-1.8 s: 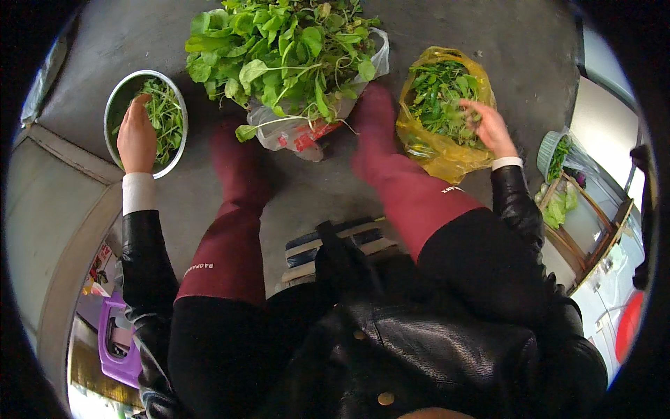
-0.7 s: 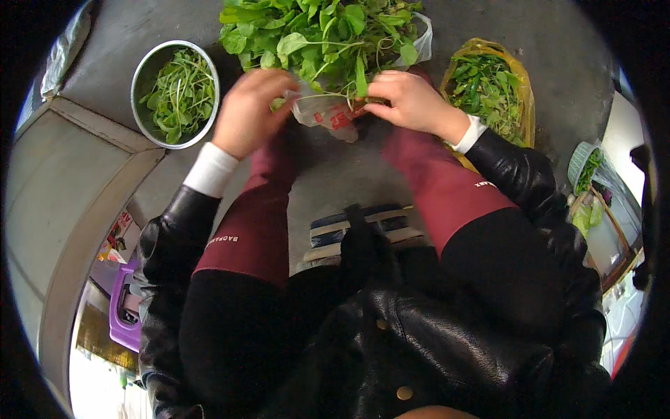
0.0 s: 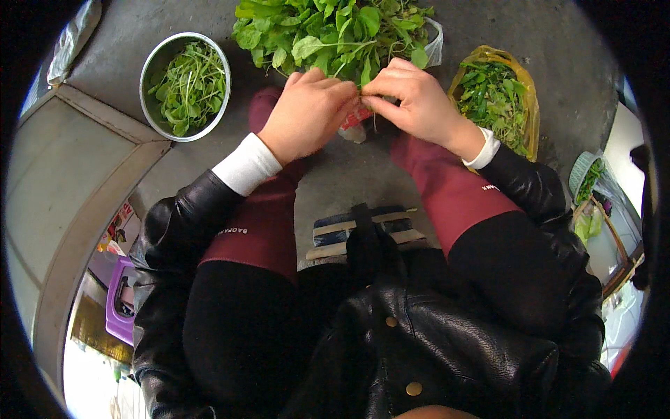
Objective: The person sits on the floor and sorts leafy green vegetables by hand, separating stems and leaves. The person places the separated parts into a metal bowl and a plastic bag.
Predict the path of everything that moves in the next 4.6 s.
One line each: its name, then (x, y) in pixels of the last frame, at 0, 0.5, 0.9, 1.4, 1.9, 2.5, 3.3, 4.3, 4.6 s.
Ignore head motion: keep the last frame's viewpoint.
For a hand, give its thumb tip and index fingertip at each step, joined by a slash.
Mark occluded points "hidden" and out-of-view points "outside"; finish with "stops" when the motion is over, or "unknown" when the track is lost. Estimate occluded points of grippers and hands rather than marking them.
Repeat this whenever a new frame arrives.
pale-stemmed leafy sprig: hidden hidden hidden (334, 28) (352, 68) hidden hidden hidden hidden
pale-stemmed leafy sprig: hidden hidden hidden hidden hidden hidden (379, 52) (215, 74) (183, 86)
left hand: (349, 106)/(345, 101) (210, 52)/(210, 50) (197, 78)/(182, 54) (279, 34)/(285, 4) (346, 73)/(341, 65) (180, 77)/(180, 66) (252, 59)/(258, 38) (165, 77)/(163, 70) (186, 86)/(184, 72)
right hand: (368, 104)/(369, 96) (485, 89)/(487, 88) (428, 63)/(424, 52) (381, 49)/(380, 38) (363, 75)/(362, 65) (513, 111)/(519, 107) (410, 51)/(411, 47) (513, 107)/(519, 109) (484, 90)/(484, 86)

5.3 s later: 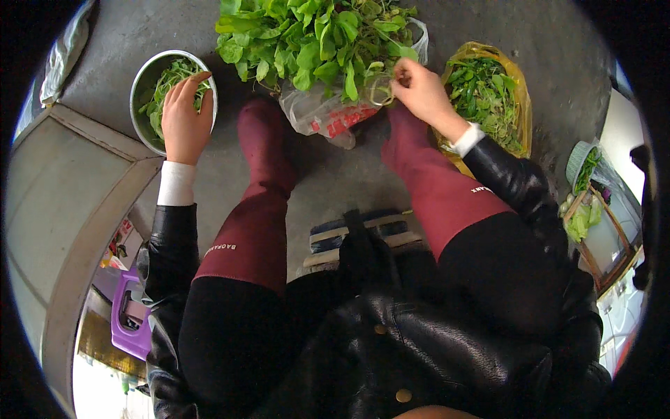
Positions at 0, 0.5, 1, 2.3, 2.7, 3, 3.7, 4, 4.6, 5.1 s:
long-stemmed leafy green sprig: (379, 86) (381, 72) (348, 74) (328, 74) (312, 60) (343, 63) (363, 54) (433, 30) (398, 38) (350, 103)
leafy sprig with curved stem: hidden hidden hidden hidden hidden hidden (328, 60) (304, 60) (267, 63) (343, 42)
left hand: (208, 89)/(208, 72) (318, 75)/(318, 37) (288, 66)/(291, 40) (251, 32)/(273, 39) (193, 47)/(210, 45) (202, 53)/(217, 50) (324, 82)/(321, 84) (293, 89)/(303, 94) (271, 96)/(279, 95) (330, 87)/(343, 77)
right hand: (389, 84)/(395, 75) (433, 62)/(430, 47) (406, 73)/(399, 54) (364, 76)/(357, 61) (384, 76)/(377, 67) (395, 70)/(384, 62) (417, 57)/(382, 60) (488, 32)/(463, 22) (448, 51)/(414, 50) (374, 103)/(379, 117)

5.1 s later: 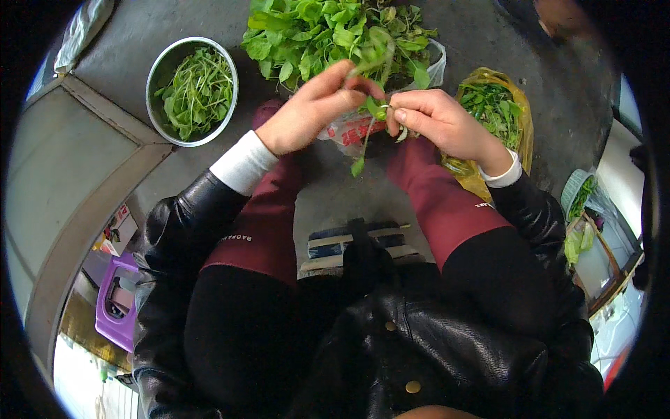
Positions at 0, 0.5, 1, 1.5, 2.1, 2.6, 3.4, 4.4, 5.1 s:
long-stemmed leafy green sprig: (374, 113) (380, 102) (312, 93) (333, 116) hidden hidden hidden hidden hidden
leafy sprig with curved stem: (375, 54) (384, 72) (336, 66) (352, 82) (381, 88) (381, 84) (374, 83) hidden hidden
left hand: (358, 96)/(370, 88) (370, 116)/(364, 101) (328, 104)/(319, 95) (339, 122)/(340, 109) (321, 112)/(327, 104) (184, 96)/(184, 74) (368, 109)/(371, 97) (214, 91)/(212, 71) (233, 94)/(234, 84)
right hand: (397, 116)/(399, 129) (388, 118)/(394, 116) (526, 132)/(512, 124) (476, 108)/(472, 100) (418, 65)/(401, 70) (411, 82)/(404, 78) (376, 92)/(363, 78) (449, 89)/(450, 84) (438, 66)/(422, 66)

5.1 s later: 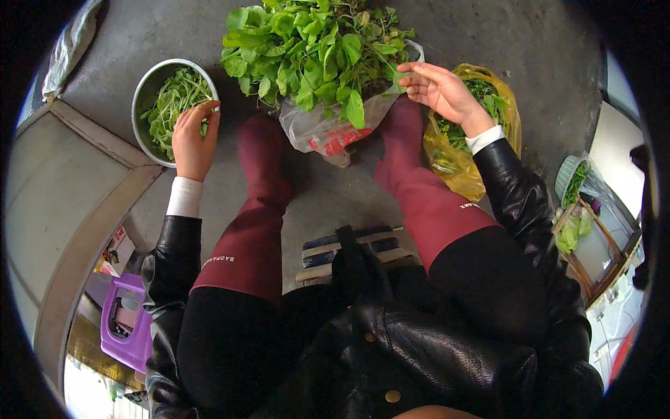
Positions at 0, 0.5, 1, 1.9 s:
left hand: (215, 114)/(215, 104) (218, 115)/(218, 106) (219, 114)/(220, 105) (314, 89)/(319, 84)
right hand: (416, 67)/(400, 69) (475, 84)/(466, 77) (451, 73)/(451, 68) (374, 88)/(371, 82)

